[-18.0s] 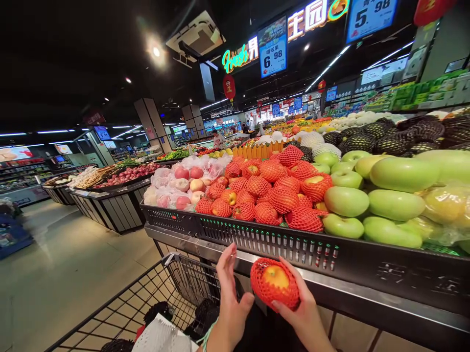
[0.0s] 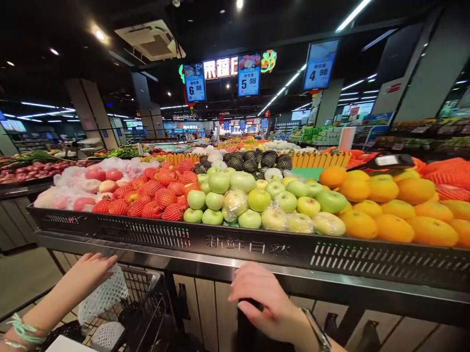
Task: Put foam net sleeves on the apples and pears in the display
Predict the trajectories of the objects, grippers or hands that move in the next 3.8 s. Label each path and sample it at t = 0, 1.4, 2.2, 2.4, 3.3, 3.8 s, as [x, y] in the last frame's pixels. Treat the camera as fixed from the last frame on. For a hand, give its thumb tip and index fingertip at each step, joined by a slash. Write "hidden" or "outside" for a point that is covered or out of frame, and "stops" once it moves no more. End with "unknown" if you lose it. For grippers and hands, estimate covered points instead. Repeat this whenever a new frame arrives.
white foam net sleeve: [104, 294] [228, 293] [191, 265] [189, 267] [192, 270] [191, 282]
plastic-wrapped yellow-green apple: [235, 202] [235, 202] [230, 201] [231, 203] [229, 249] [219, 280]
left hand: [121, 256]/[114, 261] [230, 318]/[251, 300] [191, 253]/[205, 249] [192, 260]/[203, 249] [207, 286]/[208, 252] [212, 308]/[215, 269]
right hand: [238, 301]/[229, 308] [229, 310]/[233, 278] [229, 208]/[228, 193] [232, 213]/[227, 193] [234, 242]/[229, 236] [225, 277]/[218, 261]

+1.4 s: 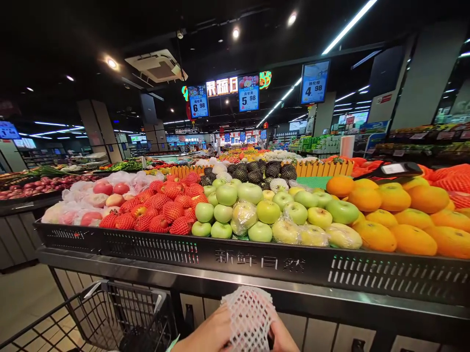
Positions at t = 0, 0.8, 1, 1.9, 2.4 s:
white foam net sleeve: [248, 317] [205, 285] [204, 286] [207, 290] [207, 304]
plastic-wrapped yellow-green apple: [245, 215] [240, 213] [240, 216] [243, 266] [234, 301]
left hand: [251, 347]/[273, 325] [203, 270]/[217, 266] [205, 279]/[214, 266] [222, 308]/[220, 269] [229, 335]/[230, 288]
right hand: [247, 337]/[249, 299] [239, 221]/[237, 205] [242, 226]/[236, 206] [248, 258]/[241, 251] [240, 297]/[231, 280]

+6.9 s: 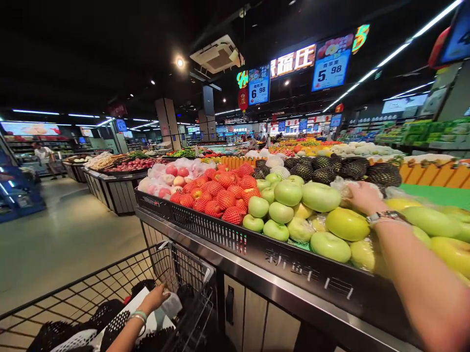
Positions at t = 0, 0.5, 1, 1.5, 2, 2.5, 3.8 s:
white foam net sleeve: [344, 191] [353, 194] [353, 194] [353, 194] [353, 194] [353, 194] hidden
black foam net sleeve: hidden hidden hidden [282, 315] [289, 337] [277, 318] [244, 261]
right hand: [339, 194]/[343, 186] [367, 199]/[365, 184] [323, 332]/[302, 328] [307, 347]/[292, 332] [289, 334]/[281, 320] [286, 315]/[276, 296] [301, 213]/[329, 198]

